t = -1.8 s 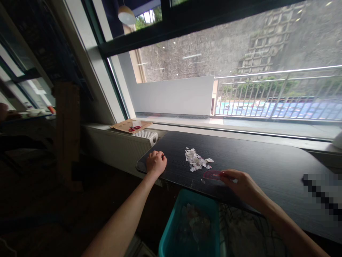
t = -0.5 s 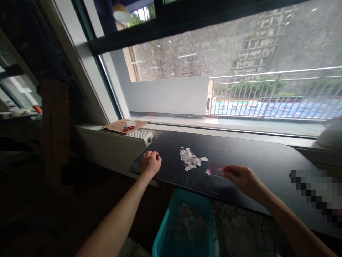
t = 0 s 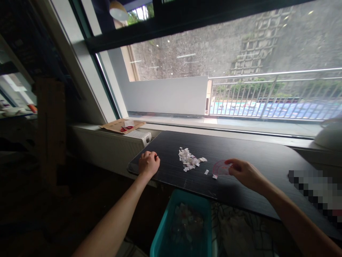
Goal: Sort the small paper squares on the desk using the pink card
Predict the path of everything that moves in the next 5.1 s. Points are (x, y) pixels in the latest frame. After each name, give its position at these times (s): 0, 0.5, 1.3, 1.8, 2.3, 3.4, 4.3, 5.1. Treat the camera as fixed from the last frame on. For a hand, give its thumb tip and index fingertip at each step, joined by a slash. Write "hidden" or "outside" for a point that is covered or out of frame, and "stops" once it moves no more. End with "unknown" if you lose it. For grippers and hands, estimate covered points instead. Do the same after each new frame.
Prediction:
pink translucent protractor card: (222, 168) (232, 175) (245, 185) (242, 187) (216, 167) (232, 183) (207, 161) (220, 170)
small white paper square: (215, 176) (225, 183) (235, 196) hidden hidden hidden hidden hidden
small white paper square: (206, 172) (206, 172) (206, 172) (206, 172) (208, 172) (230, 203) hidden hidden
small white paper square: hidden hidden hidden hidden hidden hidden (203, 159) (211, 178)
right hand: (228, 167)/(223, 164) (241, 175)/(235, 171) (255, 188)/(250, 182) (250, 187)/(244, 183) (223, 168)/(219, 165) (242, 186)/(236, 181) (214, 162)/(210, 159) (228, 171)/(223, 168)

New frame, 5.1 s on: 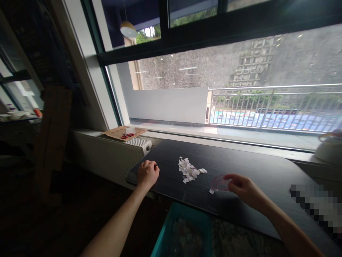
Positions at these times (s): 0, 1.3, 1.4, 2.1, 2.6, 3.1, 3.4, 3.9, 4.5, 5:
pink translucent protractor card: (221, 183) (246, 207) (246, 205) (249, 209) (250, 208) (253, 213) (213, 184) (199, 179) (204, 179) (204, 182)
small white paper square: (212, 191) (238, 219) (238, 219) (239, 219) (238, 219) hidden hidden hidden hidden hidden
right hand: (229, 184)/(224, 181) (255, 209)/(248, 204) (254, 205)/(248, 200) (257, 207)/(251, 203) (258, 209)/(252, 205) (264, 215)/(257, 210) (222, 188)/(217, 184) (204, 182)/(200, 178) (210, 180)/(206, 176) (214, 184)/(209, 181)

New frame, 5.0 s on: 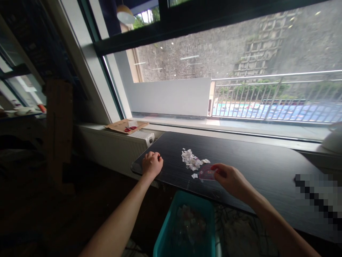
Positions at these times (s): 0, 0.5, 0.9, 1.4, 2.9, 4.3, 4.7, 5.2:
pink translucent protractor card: (207, 172) (215, 174) (212, 180) (209, 188) (205, 185) (229, 182) (249, 195) (253, 196)
small white paper square: (194, 176) (194, 176) (194, 176) (194, 176) (194, 176) (217, 186) (236, 198) (239, 205)
right hand: (217, 174)/(212, 171) (222, 175)/(218, 172) (221, 182)/(217, 179) (218, 188)/(213, 185) (214, 188)/(210, 184) (238, 183)/(233, 181) (260, 197)/(253, 194) (263, 199)/(257, 196)

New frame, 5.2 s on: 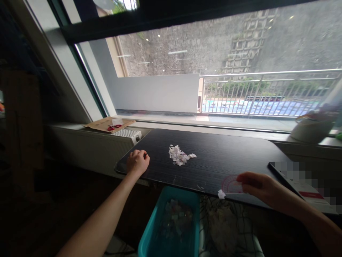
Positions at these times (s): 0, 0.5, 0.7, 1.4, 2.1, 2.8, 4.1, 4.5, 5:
pink translucent protractor card: (232, 184) (232, 192) (220, 169) (207, 165) (208, 165) (215, 165) (193, 167) (193, 172) (196, 178)
tiny white paper scrap: hidden hidden hidden hidden (192, 167) (192, 167) (188, 175) (188, 181) hidden
right hand: (241, 186)/(236, 185) (240, 191)/(234, 187) (228, 171)/(223, 168) (215, 166)/(212, 164) (214, 166)/(211, 164) (222, 166)/(217, 163) (200, 165)/(195, 164) (202, 173)/(197, 171) (203, 178)/(199, 176)

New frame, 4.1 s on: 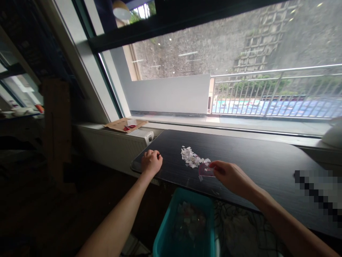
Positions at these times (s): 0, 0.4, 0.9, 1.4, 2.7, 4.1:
pink translucent protractor card: (207, 170) (207, 176) (210, 181) (215, 165) (253, 198) (236, 176)
tiny white paper scrap: hidden (206, 170) (206, 170) (206, 170) (238, 201) hidden
right hand: (215, 168)/(209, 167) (216, 176)/(211, 174) (218, 182)/(213, 180) (223, 168)/(218, 165) (264, 199)/(256, 194) (247, 179)/(241, 177)

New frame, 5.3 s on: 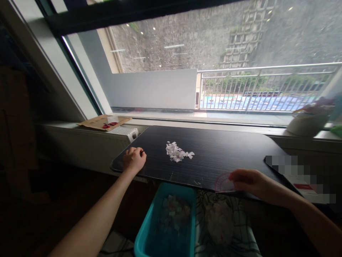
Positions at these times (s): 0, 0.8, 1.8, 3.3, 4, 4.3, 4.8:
pink translucent protractor card: (225, 183) (206, 160) (218, 167) (231, 180) (229, 183) (225, 182) (198, 149)
small white paper square: hidden (196, 166) (210, 175) (220, 189) hidden hidden hidden
right hand: (233, 184)/(229, 182) (211, 160)/(208, 160) (226, 169)/(222, 167) (240, 181)/(237, 182) (238, 184)/(234, 183) (233, 183)/(229, 182) (204, 151)/(200, 150)

